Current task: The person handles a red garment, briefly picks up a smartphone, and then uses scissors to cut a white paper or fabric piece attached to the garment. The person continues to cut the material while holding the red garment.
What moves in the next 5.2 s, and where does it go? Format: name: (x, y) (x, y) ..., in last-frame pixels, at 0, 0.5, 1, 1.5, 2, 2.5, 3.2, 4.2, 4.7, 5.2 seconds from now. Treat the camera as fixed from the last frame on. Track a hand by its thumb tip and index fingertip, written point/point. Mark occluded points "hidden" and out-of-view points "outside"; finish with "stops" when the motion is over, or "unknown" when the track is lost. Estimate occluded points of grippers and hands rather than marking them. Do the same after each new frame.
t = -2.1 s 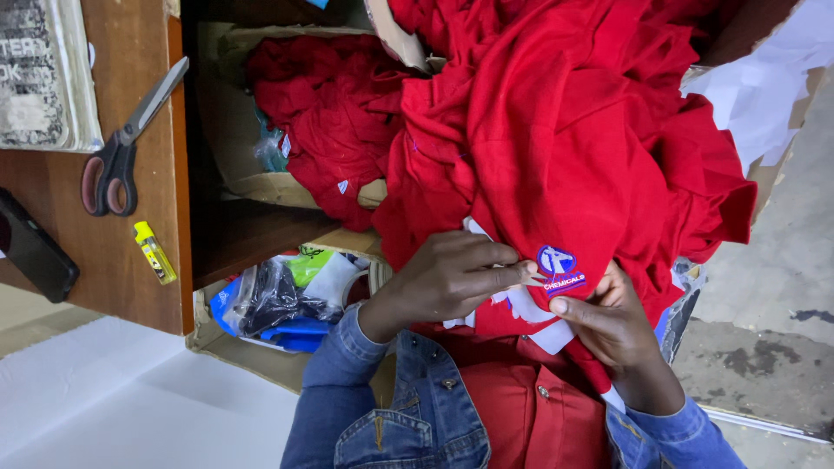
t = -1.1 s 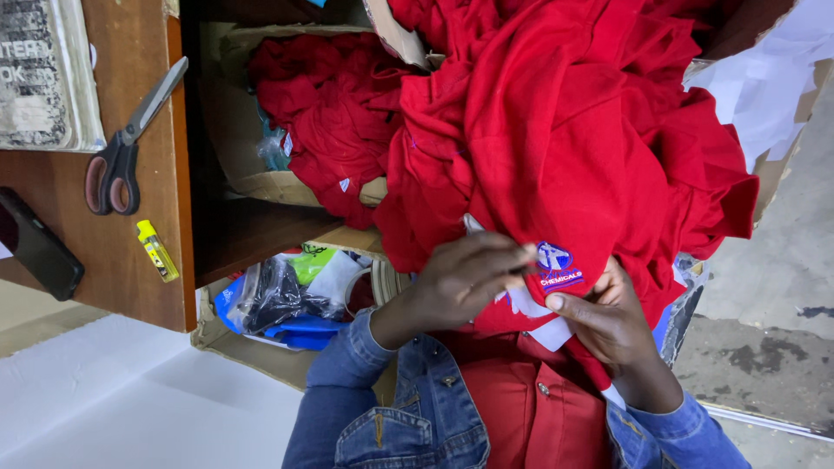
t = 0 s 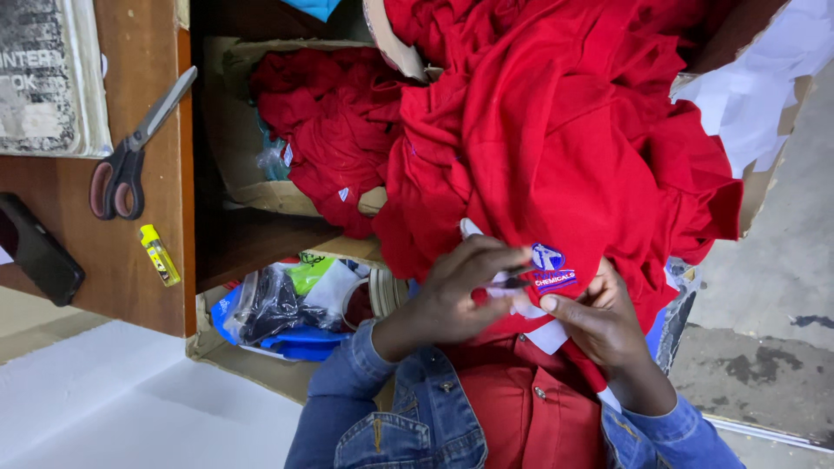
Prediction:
red polo shirt with logo: (554, 189) (549, 184) (551, 172) (552, 178) stops
pink thread snips: (502, 285) (517, 282) (533, 278) (545, 282) (544, 280) hidden hidden hidden hidden hidden
white backing fabric strip: (508, 287) (498, 277) (473, 241) stops
left hand: (523, 299)/(529, 257) (467, 260)/(510, 224) (544, 292)/(555, 238) (561, 286)/(568, 256) (561, 285)/(570, 254) (561, 284)/(568, 254) (556, 275)/(566, 261) (557, 276)/(569, 256) (556, 288)/(565, 254) (559, 284)/(564, 250)
right hand: (542, 301)/(557, 263) (548, 299)/(563, 272) (591, 246)/(593, 235) (597, 255)/(588, 248) (592, 253)/(585, 251) (591, 250)/(584, 247) (588, 253)/(581, 248) stops

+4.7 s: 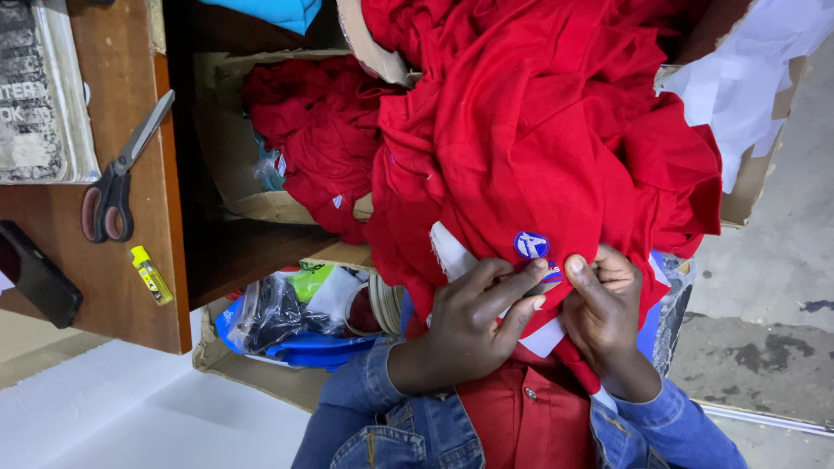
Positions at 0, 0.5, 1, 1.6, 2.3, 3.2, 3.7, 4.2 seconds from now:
white backing fabric strip: (453, 254) (452, 252) (453, 254) (453, 253) (450, 250) (482, 278) (486, 244) hidden
left hand: (537, 297)/(542, 263) (539, 293)/(542, 259) (535, 292)/(544, 263) (539, 287)/(553, 258) (532, 285)/(540, 265) (507, 423)/(559, 429) (527, 335)/(547, 300) (188, 277)/(183, 266)
right hand: (572, 261)/(566, 252) (572, 262)/(568, 256) (572, 262)/(566, 253) (572, 264)/(566, 256) (572, 262)/(565, 254) (588, 254)/(585, 247) (616, 234)/(610, 238) unknown

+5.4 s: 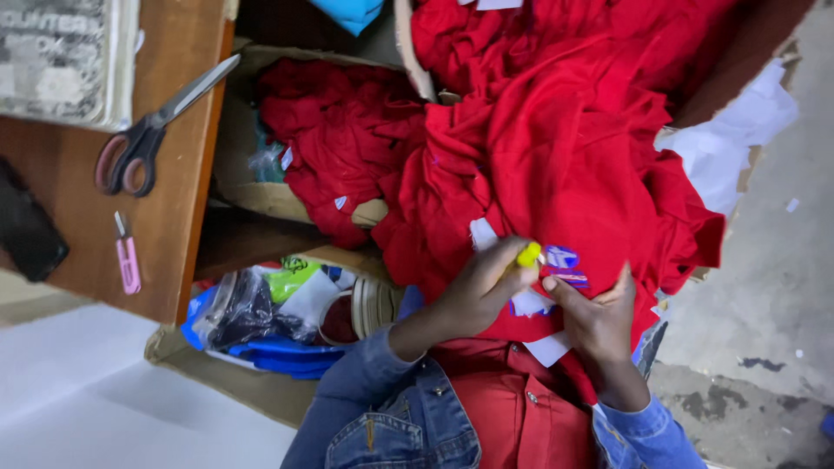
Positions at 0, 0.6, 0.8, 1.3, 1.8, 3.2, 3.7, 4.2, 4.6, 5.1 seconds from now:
red polo shirt with logo: (554, 202) (553, 194) (556, 194) (554, 193) (552, 195) (552, 195) (553, 192) (552, 200) (516, 193) (561, 198)
pink thread snips: (126, 257) (126, 257) (126, 257) (126, 257) (126, 257) (126, 257) (126, 257) (126, 257) (126, 257) (107, 238)
yellow lighter: (525, 258) (518, 268) (526, 266) (532, 263) (526, 263) (537, 271) (442, 228) (354, 189) (149, 202) (156, 214)
white backing fabric strip: (521, 297) (521, 294) (528, 294) (527, 291) (526, 293) (492, 238) (527, 294) (514, 274) (510, 266) (504, 268)
left hand: (530, 271)/(540, 263) (522, 244)/(527, 282) (523, 242)/(522, 277) (524, 236)/(523, 277) (526, 234)/(529, 277) (534, 245)/(524, 282) (524, 234)/(519, 272) (353, 203)/(359, 188) (158, 203)/(122, 195) (107, 248)/(105, 225)
right hand: (545, 275)/(583, 241) (547, 290)/(590, 254) (549, 290)/(598, 256) (552, 289)/(600, 256) (551, 287)/(594, 258) (553, 288)/(596, 261) (546, 286)/(593, 244) (568, 270)/(599, 261) (565, 249)/(598, 229) (575, 253)/(586, 253)

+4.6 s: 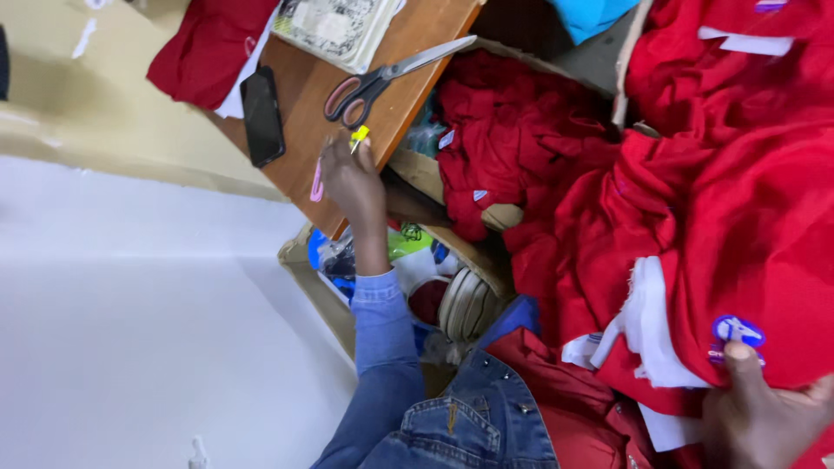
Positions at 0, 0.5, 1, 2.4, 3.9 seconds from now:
red polo shirt with logo: (697, 254) (754, 280) (759, 285) (762, 283) (736, 257)
pink thread snips: (318, 179) (315, 157) (708, 317) (709, 317) (693, 317)
white backing fabric strip: (654, 326) (645, 325) (665, 367) (666, 363) (721, 392)
left hand: (361, 142)/(341, 127) (312, 164)/(317, 146) (715, 349)/(757, 332) (713, 326)/(737, 320) (716, 340)/(749, 296)
right hand: (736, 336)/(792, 333) (748, 346)/(760, 352) (755, 363)/(768, 359) (761, 360)/(775, 355) outside/(766, 380)

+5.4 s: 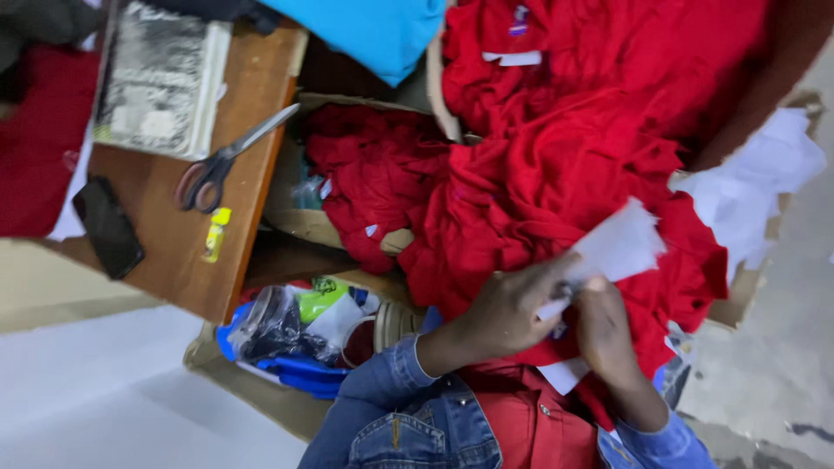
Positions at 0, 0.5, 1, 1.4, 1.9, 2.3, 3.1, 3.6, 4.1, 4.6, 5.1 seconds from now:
red polo shirt with logo: (554, 221) (522, 226) (554, 230) (553, 234) (564, 235) (563, 236) (566, 239) (566, 227) (571, 225) (583, 230) (581, 229)
pink thread snips: (558, 294) (277, 232) (170, 254) stops
large black-handled scissors: (228, 154) (228, 154) (228, 154) (229, 151) (309, 189) (464, 359) (512, 314) (529, 303) (503, 286) (529, 293) (565, 296)
white backing fabric strip: (610, 250) (594, 279) (623, 265) (594, 272) (615, 249) (637, 250) (629, 267) (615, 283) (619, 303) (655, 314) (619, 335)
left hand: (560, 300)/(576, 255) (282, 232)/(252, 212) (187, 197)/(182, 182) (208, 184)/(193, 181) (280, 238)/(297, 218) (441, 393)/(458, 373) (478, 348)/(473, 329) (486, 340)/(481, 324) (435, 281)/(442, 266) (474, 320)/(474, 296) (501, 326)/(504, 295)
right hand: (588, 277)/(570, 295) (577, 272)/(591, 282) (590, 274)/(593, 312) (539, 276)/(547, 303) (580, 270)/(580, 308) (610, 267)/(613, 303) (581, 295)/(593, 313) (559, 309)/(561, 293) (691, 307)/(634, 283) (648, 296)/(650, 266) (620, 313)/(619, 301)

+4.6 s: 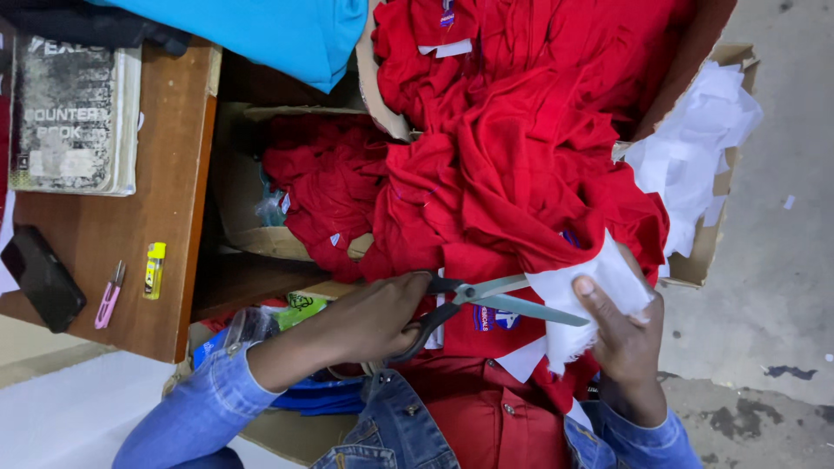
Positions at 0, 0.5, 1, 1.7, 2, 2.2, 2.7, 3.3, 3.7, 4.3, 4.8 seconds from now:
red polo shirt with logo: (515, 221) (513, 221) (528, 246) (513, 244) (510, 234) (508, 235) (497, 224) (488, 228) (485, 234) (499, 232) (505, 229)
large black-handled scissors: (467, 293) (502, 291) (543, 179) (510, 144) (460, 191) (499, 223) (483, 226) (504, 199) (490, 192) (500, 268) (474, 292)
white backing fabric strip: (589, 297) (559, 322) (750, 204) hidden hidden hidden hidden hidden hidden hidden hidden
left hand: (422, 327)/(421, 302) (449, 329)/(450, 297) (487, 220)/(493, 202) (510, 217)/(498, 172) (473, 232)/(454, 206) (476, 267)/(462, 226) (472, 264)/(462, 245) (475, 233)/(453, 196) (514, 266)/(484, 212) (489, 312)/(464, 285) (448, 336)/(439, 328)
right hand: (579, 280)/(581, 249) (556, 301)/(556, 288) (742, 197)/(775, 210) (523, 192)/(527, 157) (508, 244)/(519, 219) (520, 252)/(534, 239) (510, 250)/(517, 245) (516, 234)/(519, 224) (537, 233)/(537, 268) (577, 209)/(565, 224) (596, 201)/(577, 186)

